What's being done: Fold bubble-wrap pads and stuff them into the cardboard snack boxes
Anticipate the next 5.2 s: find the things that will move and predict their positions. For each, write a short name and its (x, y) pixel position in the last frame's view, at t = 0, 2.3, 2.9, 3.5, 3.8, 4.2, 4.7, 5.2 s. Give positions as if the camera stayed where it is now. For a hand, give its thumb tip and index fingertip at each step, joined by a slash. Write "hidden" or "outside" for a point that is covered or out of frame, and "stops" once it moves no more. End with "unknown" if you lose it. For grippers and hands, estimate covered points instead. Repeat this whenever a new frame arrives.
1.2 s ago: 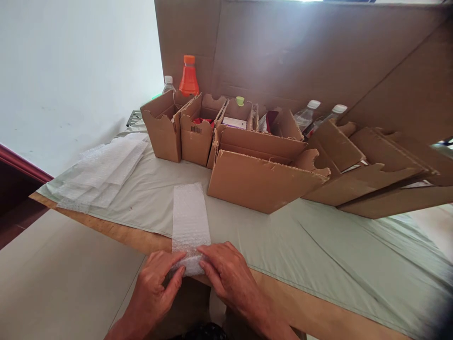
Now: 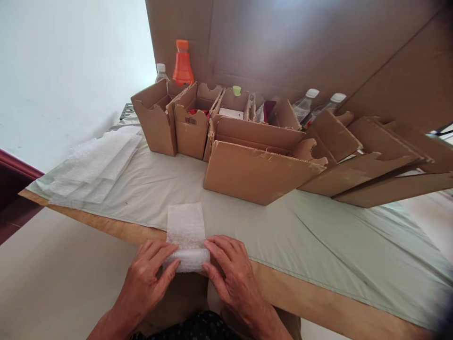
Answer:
bubble-wrap sheet: (187, 246) (313, 147) (225, 153) (343, 129) stops
cardboard box with red-orange snack bag: (256, 164) (263, 168) (258, 165) (256, 165) (295, 159) (293, 224) (315, 226) (350, 206)
left hand: (177, 257)/(181, 247) (212, 182)/(225, 178) (212, 185)/(221, 168) (234, 173)/(219, 155) (254, 191)/(232, 159) (246, 224)/(229, 199) (257, 226)/(236, 196) (307, 190)/(293, 166)
right hand: (209, 264)/(202, 248) (327, 131)/(315, 118) (240, 144)/(225, 144) (295, 186)/(297, 171) (362, 209)/(367, 191) (343, 297)/(365, 258) (386, 303)/(356, 227) (346, 253)/(394, 238)

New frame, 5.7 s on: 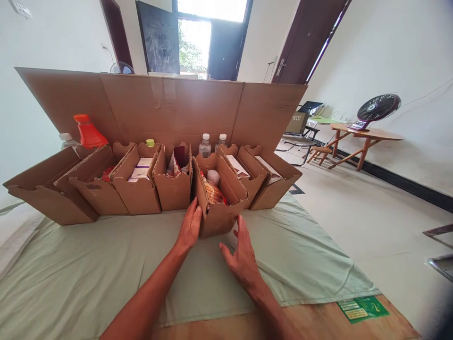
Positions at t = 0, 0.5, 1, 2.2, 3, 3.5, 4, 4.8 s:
cardboard box with red-orange snack bag: (218, 195) (215, 187) (215, 158) stops
cardboard box with red-white snack bag: (175, 178) (175, 178) (169, 174) (194, 240) (206, 209) stops
bubble-wrap sheet: hidden hidden hidden hidden hidden outside outside (133, 322)
left hand: (199, 209)/(199, 199) (190, 246)/(196, 231) (191, 247)/(197, 234) (156, 265)/(148, 236) (159, 265)/(150, 234) outside outside/(15, 301) outside
right hand: (225, 245)/(239, 219) (206, 230)/(203, 209) (181, 193)/(181, 174) (222, 273)/(227, 241) (226, 254)/(235, 231) unknown

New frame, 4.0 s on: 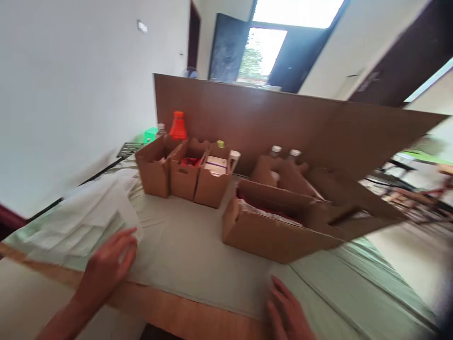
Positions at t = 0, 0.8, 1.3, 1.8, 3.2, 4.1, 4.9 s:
bubble-wrap sheet: (122, 206) (217, 299) (240, 289) (214, 278) (211, 288) (206, 318) (372, 206)
left hand: (135, 243)/(140, 240) (171, 288)/(179, 300) (193, 254)/(203, 261) (193, 323)/(205, 303) (194, 315)/(200, 303) (203, 322)/(204, 305) unknown

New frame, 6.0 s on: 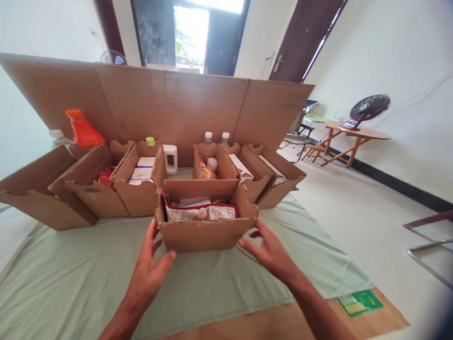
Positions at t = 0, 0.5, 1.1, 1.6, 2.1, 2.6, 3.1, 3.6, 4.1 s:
cardboard box with red-white snack bag: (204, 217) (199, 229) (158, 250) (161, 237) (178, 198) (174, 174) stops
left hand: (172, 247)/(159, 223) (164, 275)/(147, 238) (159, 320)/(140, 285) (185, 327)/(159, 285) (199, 258)/(186, 228) (204, 236)/(198, 212) (251, 307)/(252, 302) unknown
right hand: (240, 237)/(241, 220) (233, 262)/(233, 240) (201, 230)/(204, 204) (195, 228)/(193, 207) (210, 221)/(202, 217) (209, 222)/(202, 219) (206, 223)/(203, 221) (202, 227)/(200, 225) (138, 188)/(136, 181)

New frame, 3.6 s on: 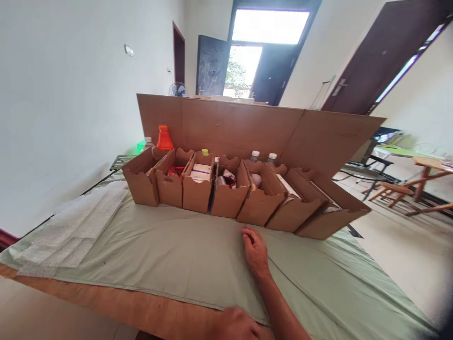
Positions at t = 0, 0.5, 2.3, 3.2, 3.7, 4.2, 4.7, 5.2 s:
cardboard box with white-purple packs: (199, 183) (196, 181) (241, 219) stops
bubble-wrap sheet: hidden hidden (92, 217) (99, 250) (204, 296) (215, 291) (222, 282) (232, 271)
right hand: (245, 234)/(241, 232) (199, 186)/(197, 181) unknown

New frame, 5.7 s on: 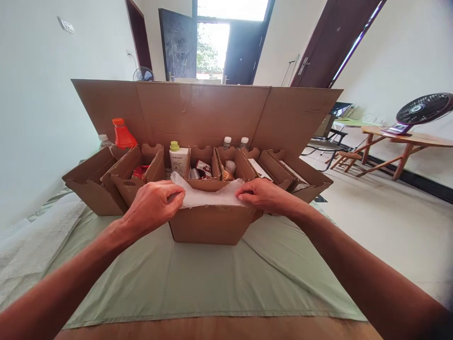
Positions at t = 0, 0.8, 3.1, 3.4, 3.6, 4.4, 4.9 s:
cardboard box with white-purple packs: (209, 216) (209, 216) (148, 247) (148, 237) (149, 228) (169, 181) (171, 179)
bubble-wrap sheet: (209, 194) (212, 201) (130, 241) stops
left hand: (182, 193)/(184, 198) (192, 202)/(182, 212) unknown
right hand: (244, 196)/(240, 204) (236, 201)/(237, 206) (184, 209)/(185, 195) (178, 209)/(182, 192) (177, 207)/(178, 192) (184, 215)/(182, 211) (183, 218)/(180, 213)

